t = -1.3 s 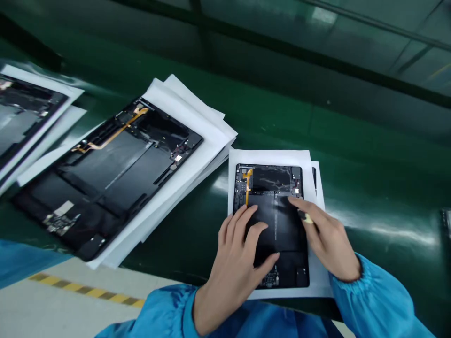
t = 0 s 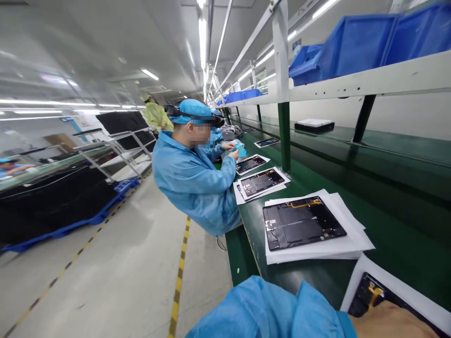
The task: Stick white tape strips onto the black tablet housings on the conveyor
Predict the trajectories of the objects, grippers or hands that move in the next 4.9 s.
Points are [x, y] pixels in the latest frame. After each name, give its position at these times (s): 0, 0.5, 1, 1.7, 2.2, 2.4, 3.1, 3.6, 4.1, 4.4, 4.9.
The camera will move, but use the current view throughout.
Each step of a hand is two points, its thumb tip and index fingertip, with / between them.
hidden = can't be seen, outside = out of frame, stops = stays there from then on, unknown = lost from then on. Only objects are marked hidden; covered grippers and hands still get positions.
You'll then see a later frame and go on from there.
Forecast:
black tablet housing on white sheet: [391, 315] [391, 315] [391, 315] [391, 315] [391, 315] [391, 315] outside [402, 227] [356, 198] stops
right hand: [366, 277]/[346, 253] outside outside outside outside outside outside outside outside outside outside

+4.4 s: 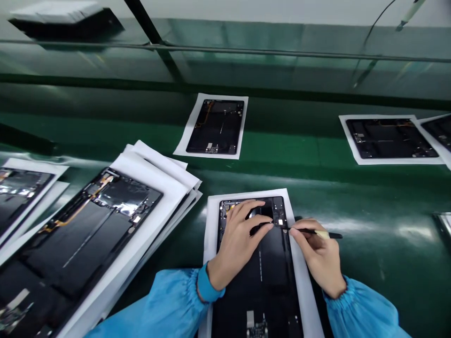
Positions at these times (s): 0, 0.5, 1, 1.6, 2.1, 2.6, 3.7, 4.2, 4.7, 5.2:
black tweezers with yellowish grip: [317, 233] [319, 230] [313, 235] [315, 233] [316, 237] [327, 230] outside [283, 324] [377, 283] [366, 302]
white tape strip: hidden hidden hidden hidden hidden hidden [265, 320] [267, 305] [348, 247] [353, 261]
left hand: [267, 223]/[272, 222] [265, 226]/[269, 230] [266, 226]/[269, 231] [266, 226]/[269, 230] [265, 226]/[268, 230] [267, 226]/[268, 225] outside outside unknown
right hand: [294, 230]/[294, 230] [297, 227]/[296, 229] [291, 231]/[290, 234] [291, 230]/[290, 233] [294, 231]/[292, 233] [313, 225]/[305, 231] outside [300, 304]/[272, 290] [384, 283]/[363, 257] [352, 280]/[349, 263]

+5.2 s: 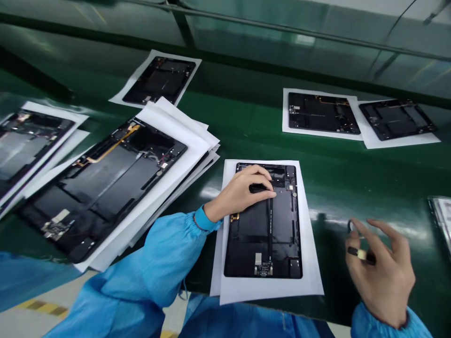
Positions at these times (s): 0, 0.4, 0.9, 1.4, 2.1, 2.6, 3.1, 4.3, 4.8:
black tablet housing on white sheet: [264, 221] [264, 221] [264, 221] [264, 221] [264, 221] [264, 221] [264, 221] [181, 25] outside
black tablet housing on white sheet: [323, 114] [323, 114] [323, 114] [323, 114] [323, 114] [323, 114] [323, 114] [323, 114] [253, 71]
black tablet housing on white sheet: [397, 119] [397, 119] [397, 119] [397, 119] [397, 119] [397, 119] [397, 119] [397, 119] [331, 105]
black tweezers with yellowish grip: [360, 253] [297, 266] [296, 267] [296, 264] [295, 267] [278, 244] [308, 218] hidden [382, 110]
left hand: [275, 195]/[273, 194] [276, 194]/[273, 193] [275, 193]/[273, 193] [275, 193]/[272, 194] [274, 195]/[273, 190] [253, 187]/[254, 170] [220, 231]/[219, 231] [185, 51]/[179, 45] [228, 91]/[224, 89]
right hand: [350, 238]/[349, 225] [295, 249]/[281, 235] [299, 250]/[280, 233] [298, 250]/[284, 228] [297, 253]/[282, 231] [290, 235]/[266, 209] [303, 214]/[301, 207] unknown

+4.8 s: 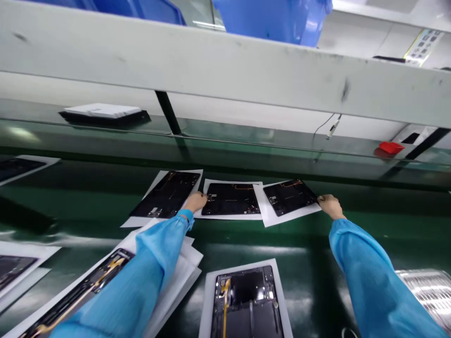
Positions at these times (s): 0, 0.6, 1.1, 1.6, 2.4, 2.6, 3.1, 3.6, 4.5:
black tablet housing on white sheet: [231, 199] [222, 167] [275, 189] [271, 199] outside outside outside stops
black tablet housing on white sheet: [290, 196] [280, 196] [276, 209] [271, 214] [251, 258] [243, 275] stops
black tweezers with yellowish grip: [321, 198] hidden hidden hidden [283, 256] [271, 270] [325, 334] [312, 312] [307, 313]
left hand: [211, 193]/[208, 191] [200, 160]/[200, 158] [253, 186]/[253, 186] [252, 196]/[251, 196] outside unknown
right hand: [314, 197]/[317, 196] [307, 197]/[309, 197] [294, 190]/[294, 190] [296, 196]/[298, 196] [270, 271]/[278, 268] [262, 282]/[271, 277] [312, 331]/outside [292, 313]/[292, 315] [288, 313]/[287, 317]

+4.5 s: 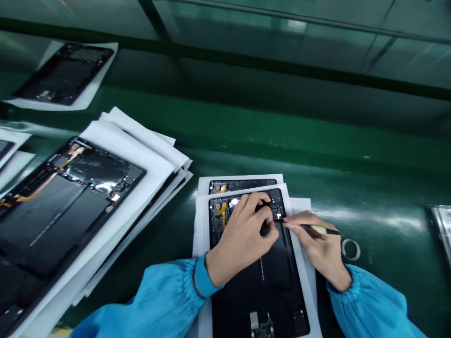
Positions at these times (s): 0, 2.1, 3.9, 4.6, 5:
black tweezers with yellowish grip: [314, 228] outside [362, 294] [296, 318] [297, 319]
white tape strip: hidden [267, 312] [370, 239] stops
left hand: [267, 222]/[269, 228] outside [243, 295]/[245, 294] [260, 231]/[255, 231] [259, 230]/[255, 231]
right hand: [290, 224]/[289, 226] outside [354, 271]/[344, 257] [293, 291]/[277, 277] [292, 291]/[277, 278]

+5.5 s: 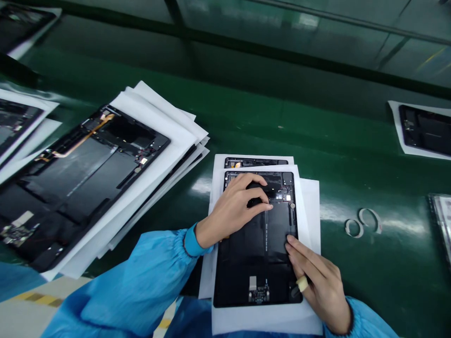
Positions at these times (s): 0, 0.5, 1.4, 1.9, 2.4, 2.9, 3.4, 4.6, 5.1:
black tablet housing on white sheet: [258, 238] [258, 238] [264, 233] [257, 93] [248, 90] stops
black tweezers with yellowish grip: [302, 284] [296, 298] [313, 238] [352, 227] [341, 223] [325, 213] [319, 210] [315, 205] [319, 204]
left hand: [269, 204]/[266, 206] [269, 205]/[270, 196] [222, 228]/[226, 235] [226, 74]/[212, 51] [278, 134]/[279, 131] [274, 191]/[275, 194] [273, 194]/[273, 198] [271, 195]/[273, 199] [272, 186]/[273, 187]
right hand: [297, 262]/[284, 248] [288, 275]/[276, 253] [303, 237]/[305, 239] [339, 218]/[329, 227] [338, 214]/[317, 212] [301, 205]/[300, 206] [297, 203]/[295, 205] [291, 199]/[290, 201] [296, 200]/[296, 202]

